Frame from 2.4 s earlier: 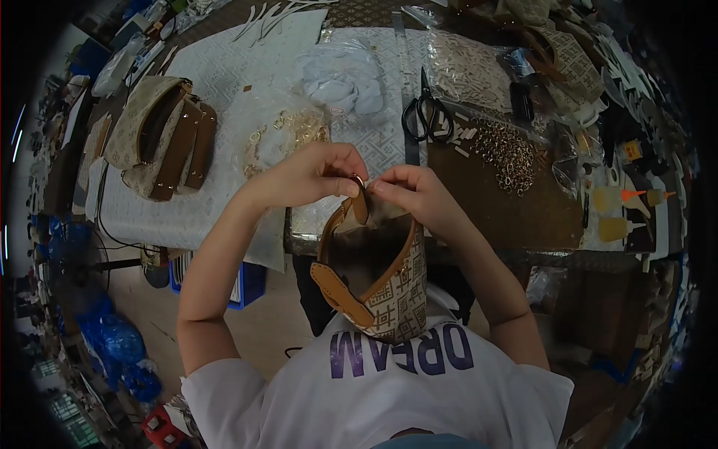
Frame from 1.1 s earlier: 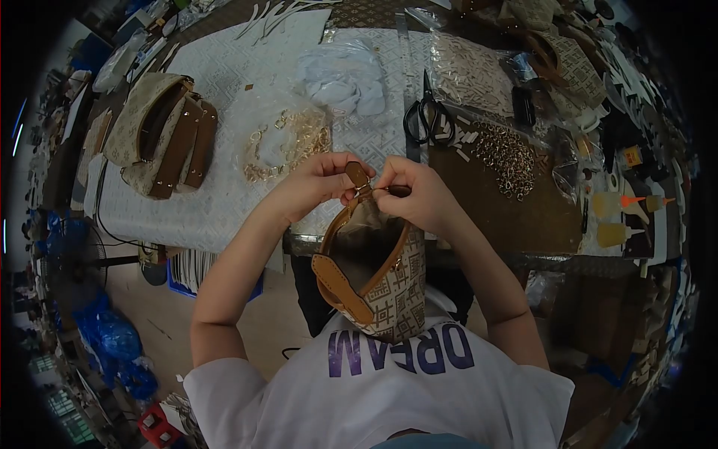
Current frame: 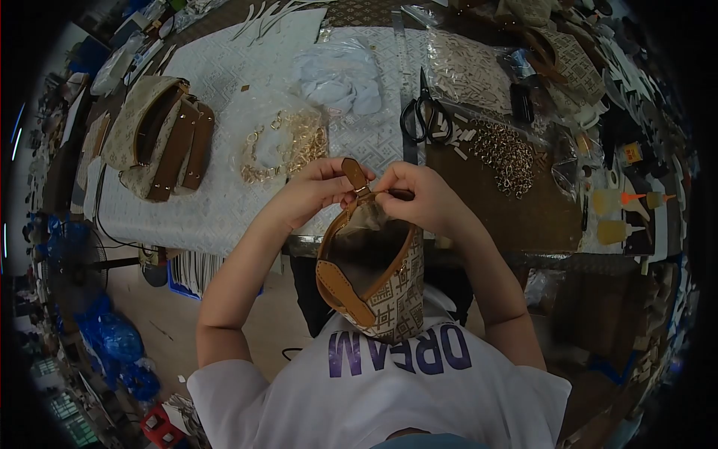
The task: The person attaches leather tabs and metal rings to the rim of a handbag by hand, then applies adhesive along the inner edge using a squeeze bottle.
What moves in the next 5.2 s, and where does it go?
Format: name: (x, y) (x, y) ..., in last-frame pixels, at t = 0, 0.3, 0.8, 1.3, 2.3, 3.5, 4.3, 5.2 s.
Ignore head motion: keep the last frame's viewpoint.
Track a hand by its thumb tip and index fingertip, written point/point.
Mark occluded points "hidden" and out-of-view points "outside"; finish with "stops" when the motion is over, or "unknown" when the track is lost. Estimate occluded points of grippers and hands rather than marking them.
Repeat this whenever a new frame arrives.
patterned handbag with tan leather trim: (372, 267) (373, 268) (373, 269) (380, 270) (381, 271) (386, 223) (373, 232) (370, 238)
left hand: (356, 181)/(369, 176) (358, 185)/(368, 177) (364, 190)/(375, 184) (368, 207)/(373, 184) (367, 209)/(370, 180) (377, 249)/(376, 252) (366, 161)/(375, 155) (351, 165)/(362, 145)
right hand: (381, 202)/(383, 197) (382, 205)/(386, 198) (383, 205)/(388, 197) (386, 207)/(394, 187) (386, 207)/(390, 195) (395, 231)/(401, 221) (386, 183)/(385, 163) (367, 170)/(366, 167)

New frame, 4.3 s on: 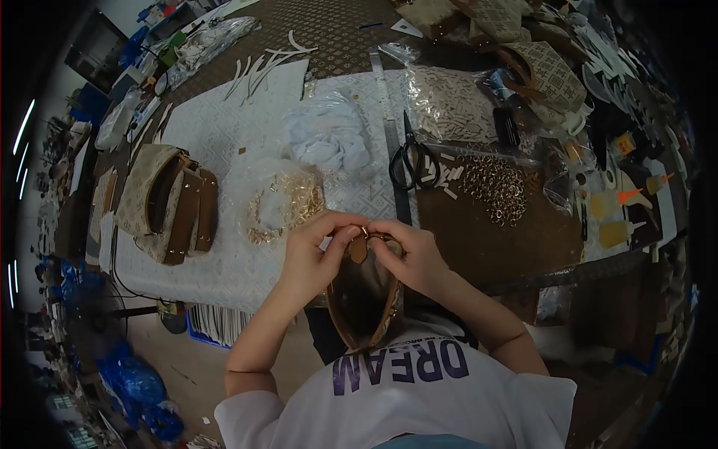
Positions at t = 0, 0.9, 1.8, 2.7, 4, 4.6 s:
patterned handbag with tan leather trim: (366, 292) (363, 297) (352, 299) (393, 309) (398, 307) (402, 306)
left hand: (352, 230)/(360, 223) (338, 238)/(346, 218) (341, 248)/(336, 241) (376, 247)/(374, 238) (380, 250)/(379, 241) (382, 250)/(382, 230)
right hand: (373, 246)/(371, 228) (355, 236)/(355, 232) (365, 246)/(371, 237) (399, 242)/(400, 231) (405, 238)/(400, 237) (404, 236)/(399, 235)

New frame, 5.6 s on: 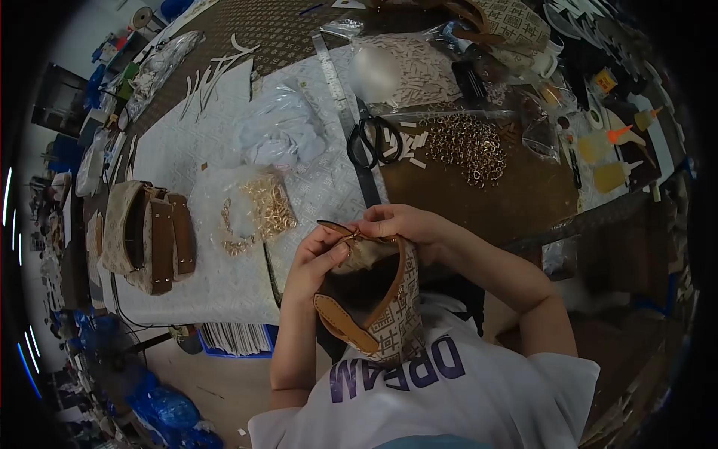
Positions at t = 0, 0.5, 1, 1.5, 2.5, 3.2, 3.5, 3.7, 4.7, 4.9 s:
left hand: (349, 243)/(350, 230) (347, 243)/(345, 223) (345, 243)/(343, 223) (343, 245)/(342, 221) (343, 245)/(342, 219) (342, 245)/(341, 219) (343, 245)/(341, 218) (342, 246)/(342, 218) (342, 244)/(339, 220) (339, 242)/(332, 217)
right hand: (359, 225)/(359, 228) (365, 221)/(364, 220) (366, 219)/(365, 219) (373, 219)/(371, 216) (375, 217)/(372, 216) (376, 217)/(371, 216) (375, 217)/(371, 215) (376, 217)/(372, 215) (369, 224)/(365, 220) (368, 231)/(363, 220)

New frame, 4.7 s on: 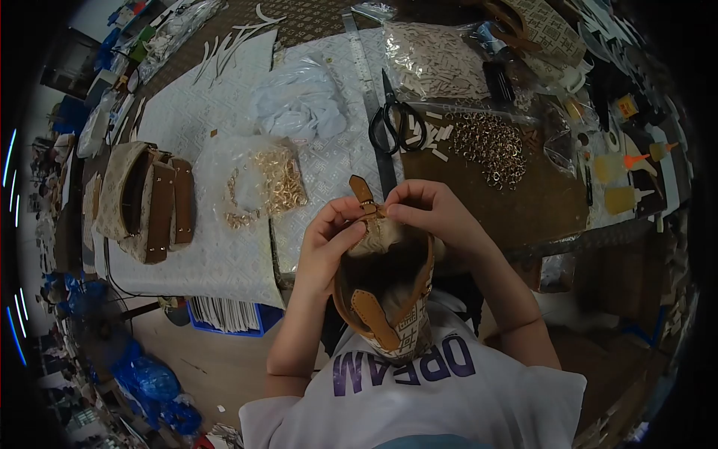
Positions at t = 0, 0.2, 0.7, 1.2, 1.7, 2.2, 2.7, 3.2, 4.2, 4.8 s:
patterned handbag with tan leather trim: (385, 286) (383, 284) (386, 283) (377, 275) (377, 273) (380, 270) (380, 273) (381, 274) (371, 233) (395, 299)
left hand: (360, 228)/(359, 202) (358, 226)/(354, 199) (357, 224)/(351, 197) (348, 229)/(334, 210) (350, 267)/(336, 272) (356, 280)/(335, 303) (364, 293)/(340, 322) (371, 296)/(346, 325) (341, 169)/(334, 149) (370, 231)/(371, 234)
right hand: (392, 211)/(386, 206) (392, 218)/(385, 206) (384, 216)/(384, 209) (380, 218)/(384, 208) (381, 266)/(405, 251) (385, 287)/(400, 290) (389, 301)/(407, 308) (392, 303)/(411, 310) (376, 149)/(377, 125) (406, 233)/(399, 221)

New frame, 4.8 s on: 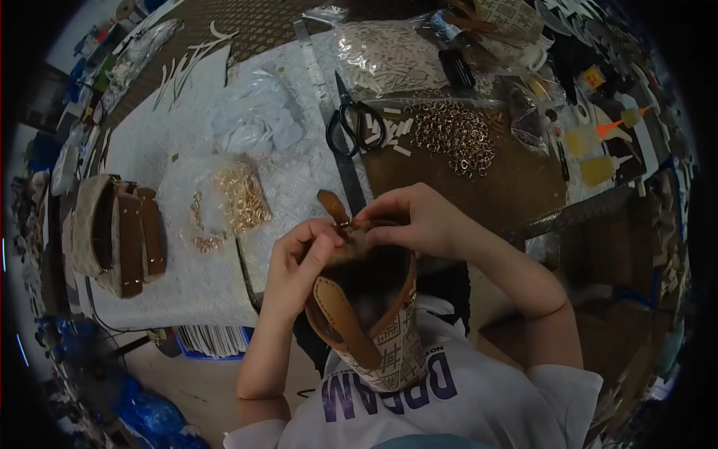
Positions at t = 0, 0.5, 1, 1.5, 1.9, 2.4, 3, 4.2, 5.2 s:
patterned handbag with tan leather trim: (368, 308) (379, 306) (401, 294) (403, 291) (423, 292) stops
glue squeeze bottle with white nozzle: (598, 169) (598, 169) (598, 169) (598, 171) (581, 169) (516, 218) (519, 195) hidden (517, 212)
left hand: (331, 239)/(334, 242) (352, 244)/(337, 217) (377, 238)/(365, 202) (370, 235)/(361, 206) (392, 232)/(384, 201) (383, 229)/(372, 201) (379, 224)/(370, 200) stops
right hand: (371, 237)/(363, 225) (373, 225)/(374, 210) (568, 127)/(561, 114) (601, 176)/(592, 156) (605, 200)/(576, 146) (518, 259)/(556, 161) (522, 236)/(551, 146) unknown

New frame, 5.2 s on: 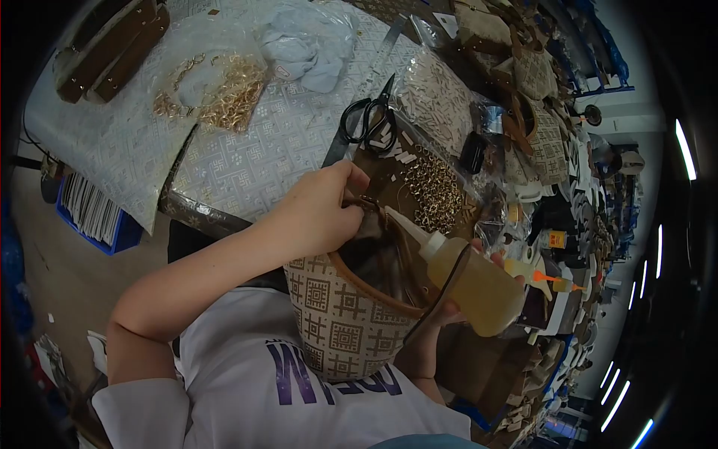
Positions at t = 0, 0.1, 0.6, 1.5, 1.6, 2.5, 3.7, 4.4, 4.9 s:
glue squeeze bottle with white nozzle: (473, 283) (472, 279) (463, 271) (457, 270) (461, 273) (464, 271) (460, 275) (477, 288) (469, 254)
right hand: (449, 313)/(520, 274) (454, 309)/(519, 269) (450, 295)/(513, 258) (437, 295)/(501, 259) (440, 296)/(503, 265) (444, 298)/(505, 261) (437, 302)/(506, 266) (451, 311)/(516, 289) (462, 266)/(477, 247)

